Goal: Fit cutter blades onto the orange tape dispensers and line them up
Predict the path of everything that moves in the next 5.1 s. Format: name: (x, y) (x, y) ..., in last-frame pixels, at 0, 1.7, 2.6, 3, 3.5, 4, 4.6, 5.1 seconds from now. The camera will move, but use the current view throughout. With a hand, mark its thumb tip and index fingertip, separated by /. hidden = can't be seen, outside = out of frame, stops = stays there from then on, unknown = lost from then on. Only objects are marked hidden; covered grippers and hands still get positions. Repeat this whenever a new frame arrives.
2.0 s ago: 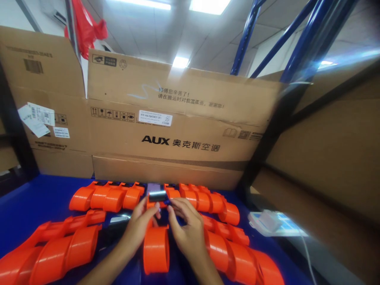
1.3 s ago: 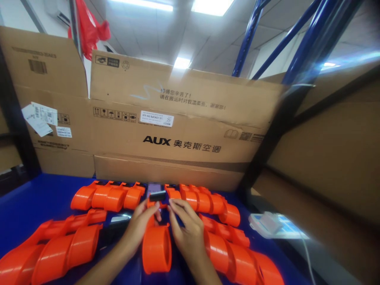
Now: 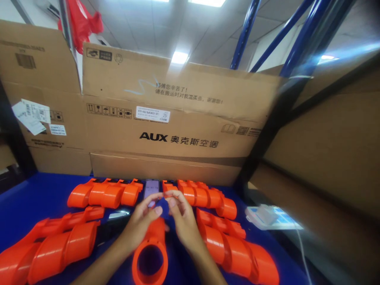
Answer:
orange tape dispenser: (152, 247) (151, 234) (165, 218) (164, 217) (163, 216) (157, 203) (157, 197) (157, 197)
left hand: (161, 206)/(163, 194) (150, 194)/(156, 188) (153, 199)/(149, 182) (152, 200)/(149, 183) (151, 202)/(147, 181) (153, 208)/(151, 182) (154, 203)/(145, 190) (153, 202)/(144, 191)
right hand: (172, 196)/(167, 196) (166, 202)/(159, 195) (168, 204)/(168, 191) (167, 203)/(166, 192) (166, 210)/(169, 190) (163, 217)/(168, 190) (163, 217)/(164, 195) (162, 217)/(163, 196)

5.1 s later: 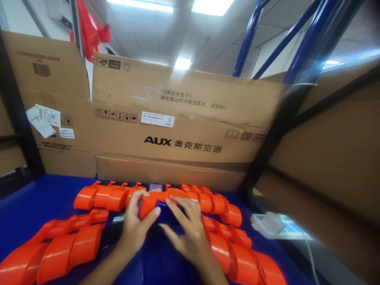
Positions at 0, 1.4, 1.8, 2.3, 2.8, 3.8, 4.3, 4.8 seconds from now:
orange tape dispenser: (161, 201) (177, 210) (174, 217) (163, 200) (170, 197) (194, 193) (193, 202) (192, 201)
orange tape dispenser: (191, 196) (191, 196) (191, 196) (191, 196) (190, 199) (225, 174) (208, 185) (169, 199)
left hand: (158, 206)/(148, 195) (172, 225)/(169, 192) (169, 224)/(169, 199) (166, 211)/(161, 189) (172, 210)/(168, 188) (199, 198)/(192, 186) (198, 206)/(192, 196) (163, 185)/(168, 184)
right hand: (166, 221)/(168, 200) (186, 196)/(174, 205) (185, 197)/(181, 206) (205, 192)/(198, 192) (191, 209)/(185, 186) (220, 185)/(230, 168) (209, 197)/(213, 174) (169, 223)/(163, 188)

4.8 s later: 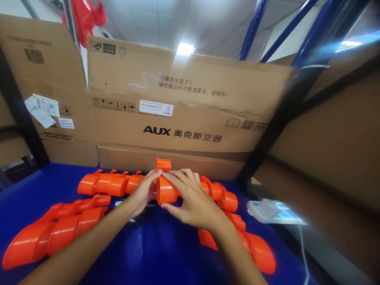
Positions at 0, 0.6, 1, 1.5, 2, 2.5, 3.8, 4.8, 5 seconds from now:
orange tape dispenser: (166, 184) (143, 189) (141, 190) (148, 197) (150, 209) (151, 215) (153, 217) stops
left hand: (161, 171)/(166, 171) (138, 174)/(142, 176) (137, 174)/(141, 178) (144, 179)/(146, 179) (150, 184)/(152, 187) (154, 187)/(156, 192) (153, 187)/(154, 186) (155, 189)/(156, 185) (155, 189)/(158, 190)
right hand: (166, 206)/(160, 174) (162, 205)/(157, 207) (164, 210)/(161, 213) (164, 211)/(163, 213) (175, 183)/(174, 189) (178, 180)/(176, 183) (179, 182)/(176, 186) (183, 181)/(178, 182) (182, 182)/(177, 187)

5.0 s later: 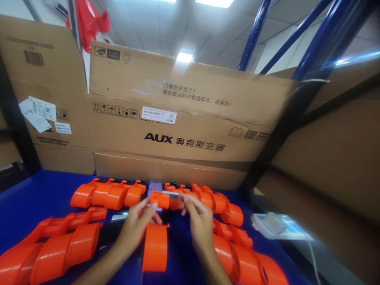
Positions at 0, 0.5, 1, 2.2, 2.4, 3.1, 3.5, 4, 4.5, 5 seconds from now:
orange tape dispenser: (156, 237) (159, 238) (146, 232) (157, 248) (157, 249) (153, 249) (152, 250) (155, 247) (155, 251) (154, 248)
metal cutter blade: (170, 193) (163, 193) (156, 185) (161, 199) (160, 199) (158, 200) (158, 200) (158, 200) (160, 202) (157, 199)
left hand: (156, 202)/(159, 202) (160, 205)/(159, 195) (150, 196)/(149, 205) (162, 210)/(158, 199) (162, 213)/(157, 200) (160, 209)/(158, 204) (159, 210)/(158, 203) (160, 208)/(159, 201) (163, 210)/(162, 203) (161, 207)/(158, 202)
right hand: (186, 196)/(180, 200) (173, 201)/(168, 196) (168, 221)/(164, 215) (173, 210)/(167, 198) (173, 210)/(167, 200) (177, 231)/(178, 233) (179, 234)/(179, 234) (175, 218)/(176, 225) (179, 208)/(179, 207) (174, 208)/(178, 204)

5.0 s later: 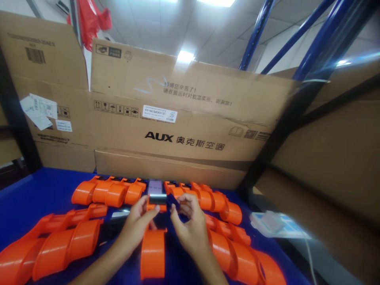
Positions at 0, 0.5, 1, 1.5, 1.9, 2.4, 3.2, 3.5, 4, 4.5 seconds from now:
orange tape dispenser: (154, 244) (154, 244) (153, 241) (153, 242) (154, 243) (153, 245) (153, 252) (149, 246) (144, 236) (147, 236)
dark blue plastic side piece: (173, 203) (173, 203) (170, 207) (167, 206) (168, 206) (167, 207) (160, 210) (154, 201) (145, 192) (148, 193)
left hand: (161, 204)/(158, 199) (160, 204)/(158, 198) (159, 203)/(158, 196) (158, 203)/(156, 198) (159, 204)/(156, 196) (161, 206)/(160, 198) (167, 215)/(169, 201) (155, 201)/(161, 193) (145, 191)/(157, 190) (148, 194)/(161, 198)
right hand: (174, 205)/(178, 201) (177, 204)/(175, 197) (170, 208)/(170, 204) (167, 208)/(170, 214) (169, 209)/(171, 216) (169, 213)/(173, 216) (168, 207)/(172, 205) (175, 202)/(170, 202) (175, 237)/(168, 230) (180, 213)/(176, 214)

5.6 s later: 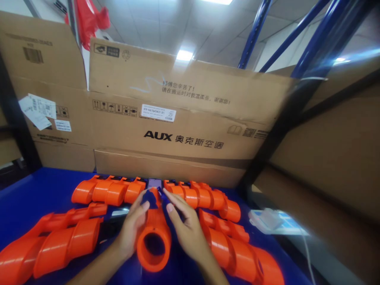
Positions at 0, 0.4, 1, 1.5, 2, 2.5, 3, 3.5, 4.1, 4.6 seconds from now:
orange tape dispenser: (154, 234) (163, 216) (166, 219) (167, 218) (159, 200) (159, 199) (159, 198) (177, 204) (163, 212) (157, 200)
left hand: (148, 200)/(152, 187) (148, 203)/(143, 186) (154, 203)/(148, 187) (153, 202)/(148, 186) (152, 201)/(150, 183) (154, 198)/(148, 185) (154, 198)/(147, 186) (167, 217)/(167, 194) (166, 216)/(157, 189) (160, 206)/(153, 185)
right hand: (168, 205)/(164, 189) (169, 207)/(167, 191) (168, 206)/(166, 191) (169, 205)/(167, 190) (163, 214)/(168, 192) (162, 214)/(164, 191) (162, 214)/(164, 191) (187, 194)/(183, 189) (181, 195)/(177, 191) (159, 222)/(164, 190)

